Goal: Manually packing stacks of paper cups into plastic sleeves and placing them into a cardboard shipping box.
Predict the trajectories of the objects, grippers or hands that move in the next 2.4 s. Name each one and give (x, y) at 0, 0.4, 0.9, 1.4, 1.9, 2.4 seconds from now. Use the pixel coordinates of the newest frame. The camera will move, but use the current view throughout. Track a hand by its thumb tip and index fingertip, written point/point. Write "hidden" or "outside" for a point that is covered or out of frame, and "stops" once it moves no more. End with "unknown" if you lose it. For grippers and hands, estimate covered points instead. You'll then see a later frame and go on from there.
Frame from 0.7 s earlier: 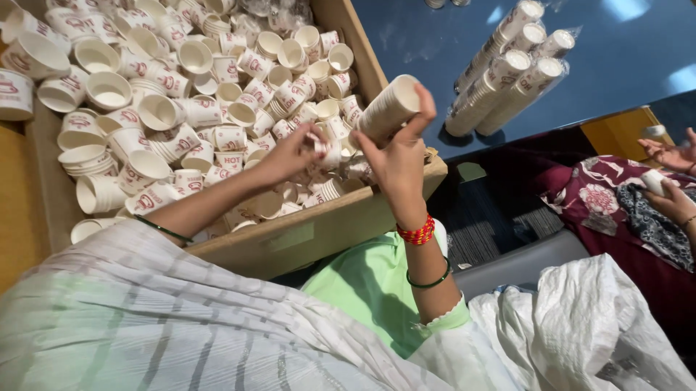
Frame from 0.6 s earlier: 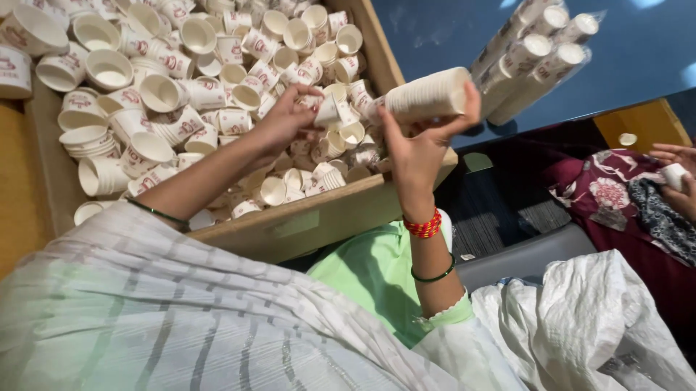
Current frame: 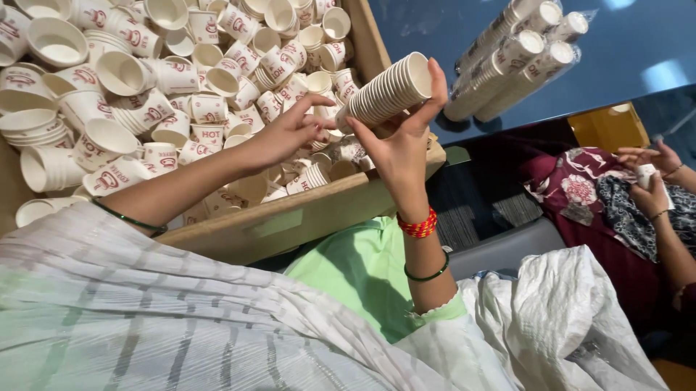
stack of white paper cups: (386, 93) (394, 87) (394, 89) (360, 101) (459, 118) (445, 110)
white paper cup with red print: hidden (305, 108) (304, 101) (310, 133) hidden hidden
left hand: (318, 134)/(333, 113) (300, 153)/(305, 132) (304, 145)/(315, 104) (336, 145)/(331, 86) (462, 126)/(459, 54) (461, 123)/(475, 75)
right hand: (346, 126)/(429, 68) (352, 117)/(434, 66) (357, 117)/(439, 71) (354, 131)/(402, 84) (458, 165)/(484, 131) (413, 150)/(442, 126)

